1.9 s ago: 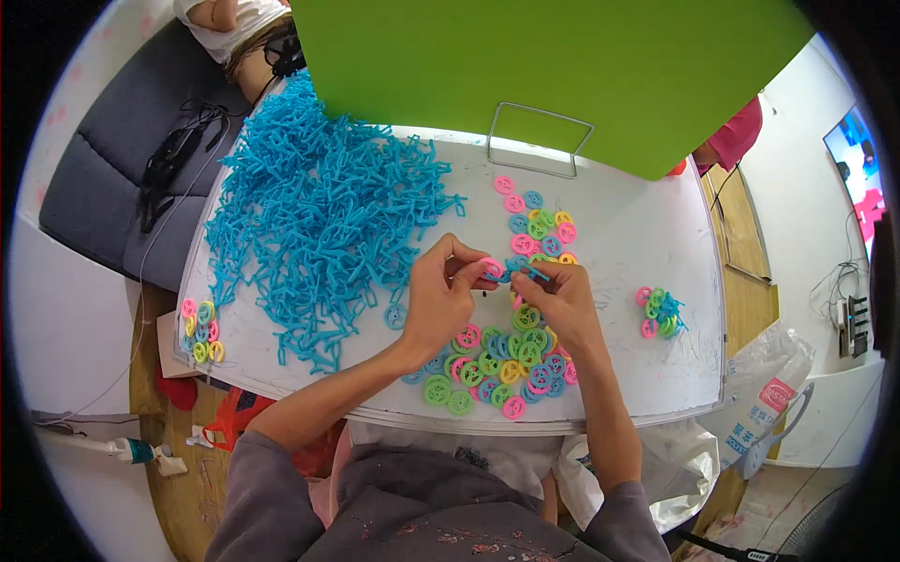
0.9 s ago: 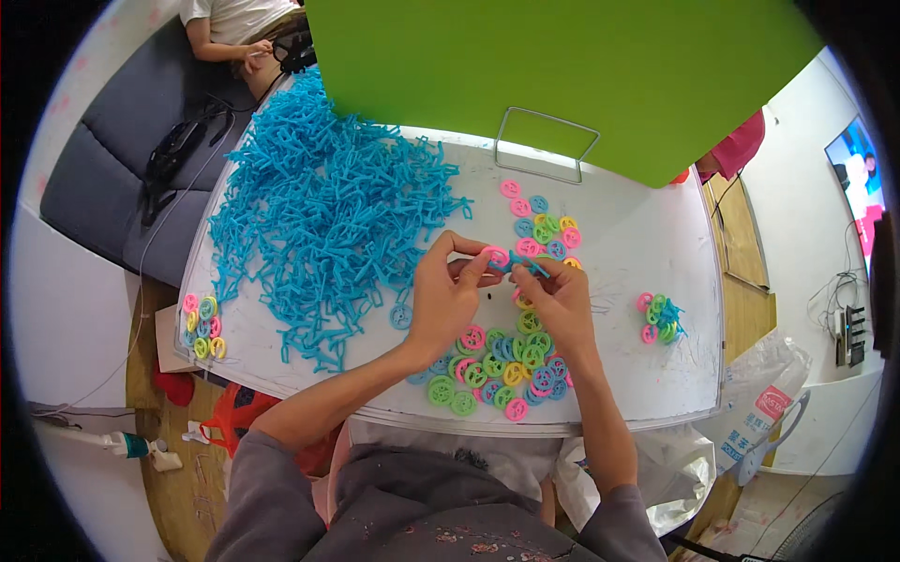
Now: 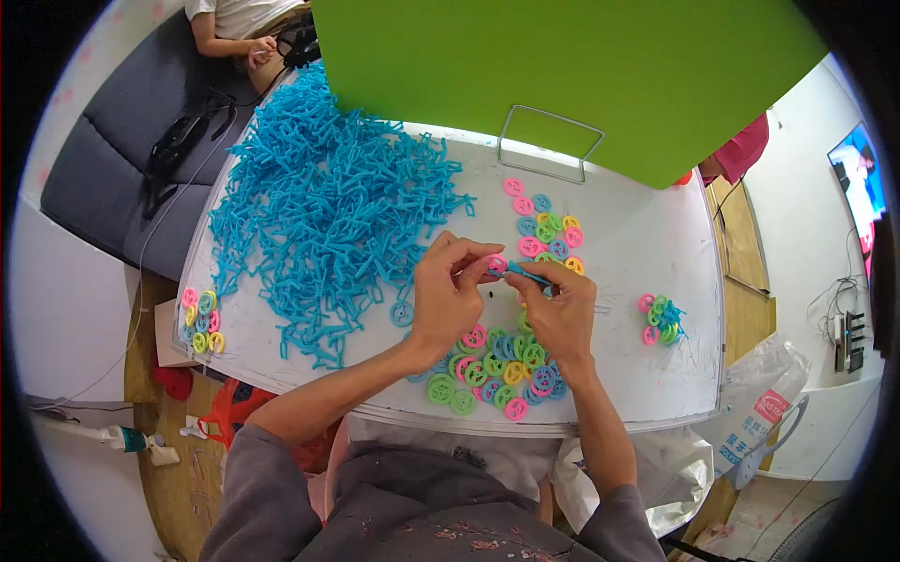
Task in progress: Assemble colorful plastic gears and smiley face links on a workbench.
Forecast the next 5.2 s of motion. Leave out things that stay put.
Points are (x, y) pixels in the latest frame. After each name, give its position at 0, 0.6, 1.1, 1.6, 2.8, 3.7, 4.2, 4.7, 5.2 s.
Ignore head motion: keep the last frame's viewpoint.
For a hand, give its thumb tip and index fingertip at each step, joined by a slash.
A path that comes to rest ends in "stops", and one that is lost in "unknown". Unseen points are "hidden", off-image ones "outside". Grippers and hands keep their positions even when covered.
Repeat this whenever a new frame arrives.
blue plastic toy bike frame: (525, 273) (534, 274) (525, 270) (562, 279) (673, 315) stops
pink plastic wheel: (495, 266) (504, 270) (495, 263) (533, 275) hidden hidden hidden hidden hidden
blue plastic toy bike frame: hidden hidden hidden hidden (530, 238) (555, 260) (544, 260) (539, 255) (533, 254)
left hand: (486, 260)/(502, 250) (489, 264)/(502, 256) (484, 257)/(496, 250) (501, 269)/(514, 249) (518, 229)/(523, 216) (511, 240)/(515, 238) (512, 246)/(518, 246) (505, 246)/(511, 246) (499, 254)/(503, 253)
right hand: (517, 274)/(519, 268) (517, 274)/(511, 275) (516, 271)/(522, 269) (565, 288)/(566, 277) (546, 238)/(534, 225) (547, 263)/(542, 252) (533, 269)/(536, 258) (527, 265)/(529, 252) (521, 260)/(519, 254)

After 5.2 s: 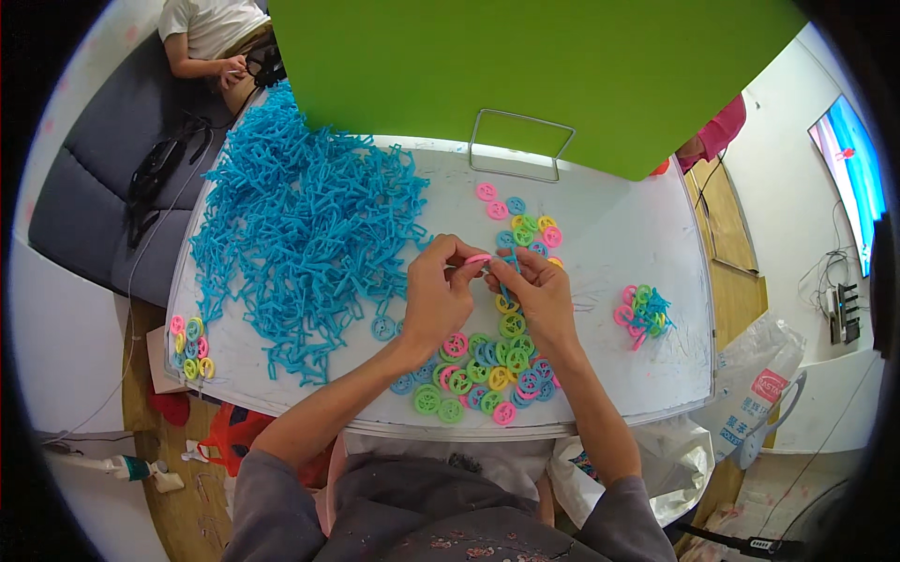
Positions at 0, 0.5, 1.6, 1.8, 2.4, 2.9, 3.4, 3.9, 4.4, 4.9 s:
blue plastic toy bike frame: (509, 259) (511, 259) (507, 261) (491, 260) (544, 238) (519, 257) (507, 269) (519, 260) stops
pink plastic wheel: (478, 260) (489, 257) (480, 259) (467, 254) hidden hidden hidden hidden hidden (513, 293)
pink plastic wheel: (487, 192) (487, 192) (487, 192) (487, 192) (484, 196) (488, 255) (473, 258) (488, 258) stops
left hand: (475, 262)/(479, 260) (482, 255)/(491, 244) (474, 254)/(478, 249) (469, 249)/(473, 246) (478, 192)/(480, 177) (485, 247)/(480, 241) (474, 249)/(470, 247) (479, 254)/(479, 251) (477, 253)/(482, 249) (474, 255)/(480, 257)
right hand: (498, 266)/(496, 260) (505, 262)/(503, 259) (499, 267)/(499, 261) (496, 276)/(489, 255) (544, 246)/(544, 232) (522, 263)/(519, 249) (515, 274)/(508, 260) (512, 267)/(508, 258) (515, 268)/(515, 257) (511, 269)/(503, 263)

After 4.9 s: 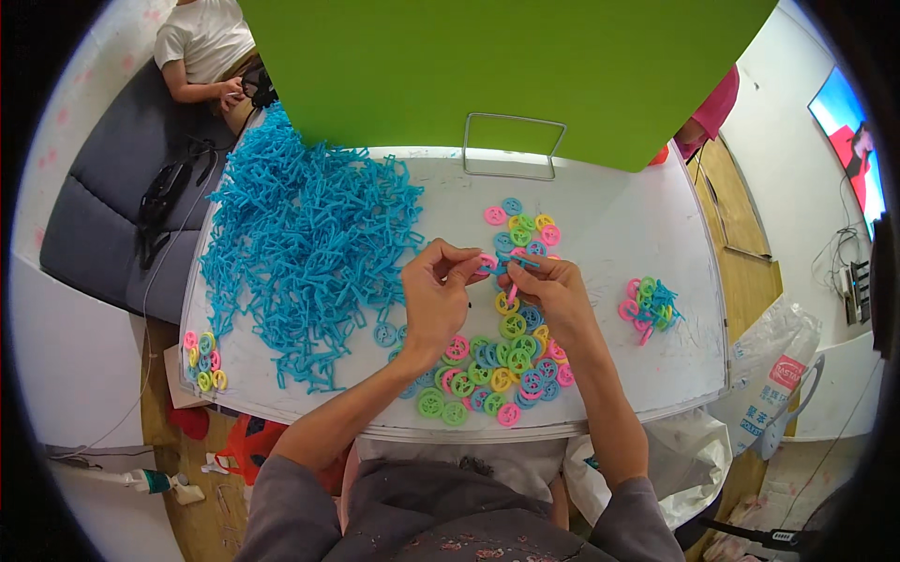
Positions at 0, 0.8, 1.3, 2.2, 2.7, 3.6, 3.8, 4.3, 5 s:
blue plastic toy bike frame: (517, 261) (507, 270) (456, 313) hidden hidden hidden hidden hidden hidden
pink plastic wheel: (512, 294) (490, 296) (473, 297) hidden hidden hidden hidden hidden hidden
pink plastic wheel: (487, 264) (476, 269) (427, 311) hidden hidden hidden hidden hidden hidden
blue plastic toy bike frame: hidden hidden (425, 260) (471, 263) (542, 253) (522, 274) (523, 278) (516, 282) (524, 273)
left hand: (470, 259)/(475, 260) (482, 271)/(481, 260) (408, 238)/(413, 222) (467, 255)/(465, 246) (491, 268)/(492, 253) (486, 270)/(478, 264) (485, 267)/(480, 266) (479, 267)/(476, 268) (482, 265)/(485, 265)
right hand: (508, 270)/(501, 264) (520, 282)/(518, 268) (493, 308)/(490, 289) (568, 269)/(565, 234) (532, 267)/(535, 251) (524, 282)/(525, 269) (518, 286)/(517, 275) (510, 293)/(510, 282) (511, 282)/(512, 272)

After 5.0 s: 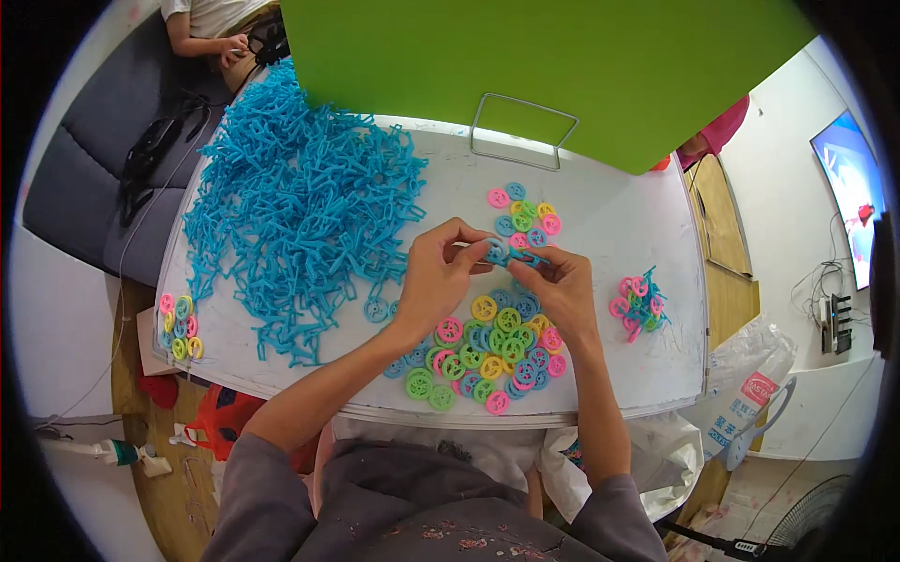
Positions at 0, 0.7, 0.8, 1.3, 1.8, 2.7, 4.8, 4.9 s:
light blue plastic wheel: (495, 251) (494, 254) (492, 253) (501, 264) (524, 306) (523, 283) (513, 291) (509, 291)
left hand: (484, 245)/(487, 246) (479, 249)/(484, 252) (477, 248)/(482, 249) (492, 249)/(505, 248) (492, 293)/(492, 283) (478, 298)/(482, 284) (482, 248)/(486, 247) (482, 249)/(485, 248)
right hand: (511, 266)/(512, 256) (514, 260)/(509, 256) (508, 263)/(509, 256) (525, 287)/(518, 241) (540, 261)/(548, 245) (539, 254)/(537, 239) (511, 247)/(507, 243) (513, 245)/(507, 242)

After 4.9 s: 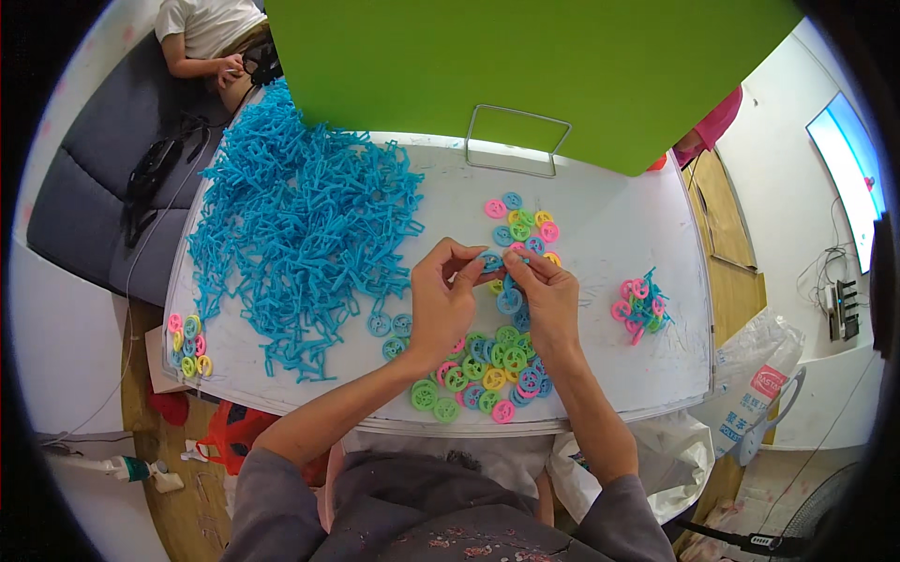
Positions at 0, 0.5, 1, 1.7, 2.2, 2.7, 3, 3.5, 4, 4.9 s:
blue plastic toy bike frame: (512, 277) (516, 274) (512, 276) (513, 275) (514, 274) (564, 247) (559, 244) (647, 254) (664, 293) (666, 317)
light blue plastic wheel: (509, 301) (511, 298) (507, 295) (514, 288) (507, 307) (517, 301) (489, 270) (481, 273) (479, 280) hidden
light blue plastic wheel: (489, 261) (495, 260) (490, 260) (492, 257) (497, 269) (528, 245) (523, 244) (621, 240) (649, 287) (673, 331)
left hand: (480, 260)/(484, 260) (481, 258)/(485, 258) (481, 261)/(483, 262) (483, 252)/(491, 247) (493, 245)/(506, 246) (518, 307)/(515, 290) (490, 270)/(485, 262) (485, 276)/(486, 266) (477, 276)/(480, 269) (417, 281)/(416, 260)
right hand: (510, 256)/(505, 253) (513, 257)/(512, 249) (510, 256)/(509, 250) (514, 257)/(515, 251) (518, 284)/(509, 251) (558, 251)/(558, 238) (551, 251)/(551, 237) (644, 262)/(642, 252) (679, 298)/(678, 287) (519, 257)/(506, 251)

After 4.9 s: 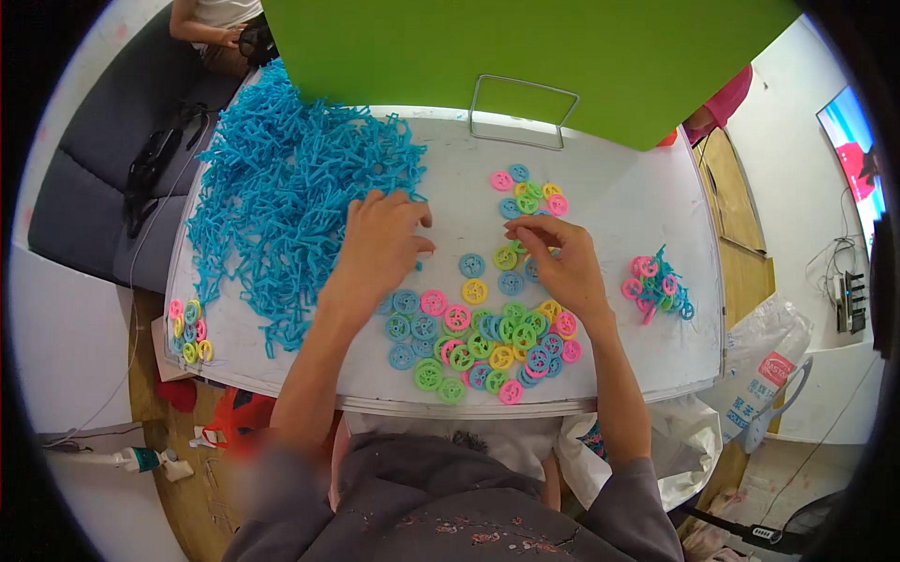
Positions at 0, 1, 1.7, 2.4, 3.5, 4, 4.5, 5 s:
small bunch of blue toy bike frames: hidden (505, 233) (490, 229) (514, 209) (517, 227) stops
left hand: (419, 257)/(418, 235) (488, 213)/(488, 205) (475, 207)/(465, 194) (489, 218)/(484, 205) (481, 223)/(476, 218) (474, 224)/(468, 223) (475, 227)/(479, 226) (468, 228)/(476, 225)
right hand: (525, 231)/(512, 225) (496, 268)/(506, 213) (508, 245)/(504, 220) (502, 225)/(500, 211) (519, 242)/(516, 227) (512, 246)/(511, 232) (507, 243)/(510, 231) (511, 235)/(509, 230)

